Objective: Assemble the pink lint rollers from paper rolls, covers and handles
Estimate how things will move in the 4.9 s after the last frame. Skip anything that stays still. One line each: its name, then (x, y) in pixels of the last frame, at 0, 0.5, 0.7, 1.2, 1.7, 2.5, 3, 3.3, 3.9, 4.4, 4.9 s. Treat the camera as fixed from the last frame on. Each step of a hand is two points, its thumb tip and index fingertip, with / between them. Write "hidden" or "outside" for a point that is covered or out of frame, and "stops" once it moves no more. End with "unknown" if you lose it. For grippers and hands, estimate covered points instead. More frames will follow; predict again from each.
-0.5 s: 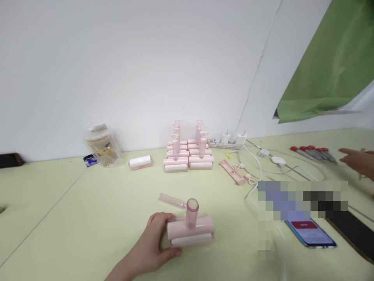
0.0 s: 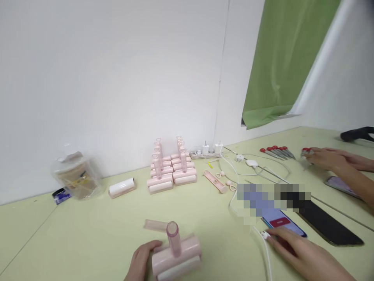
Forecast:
pink heart-shaped handle cap: (231, 186) (232, 186) (225, 189) (192, 202) (177, 224) (174, 220) (176, 220) (174, 220) (172, 225) (172, 223) (180, 233)
pink lint roller with clear handle: (176, 254) (179, 254) (180, 254) (179, 267) (178, 265) (178, 263) (182, 264) (178, 269) (180, 265) (178, 269) (181, 261)
right hand: (270, 239)/(269, 238) (236, 184)/(236, 186) (229, 183)/(231, 184) (190, 210)/(187, 200) (174, 234)/(168, 224) (176, 230)/(163, 218) (180, 234)/(168, 228) (170, 231)/(166, 233) (167, 231)/(153, 241) (170, 245)/(158, 227) (225, 205)/(212, 191)

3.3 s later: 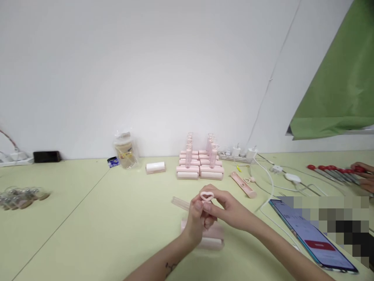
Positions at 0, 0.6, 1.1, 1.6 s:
pink heart-shaped handle cap: (207, 197) (207, 199) (204, 200) (204, 214)
left hand: (199, 198)/(210, 209) (212, 196)/(207, 205) (206, 209)/(209, 208) (190, 246)/(199, 224)
right hand: (204, 203)/(198, 205) (203, 201)/(190, 205) (201, 214)/(193, 199) (260, 196)/(248, 183)

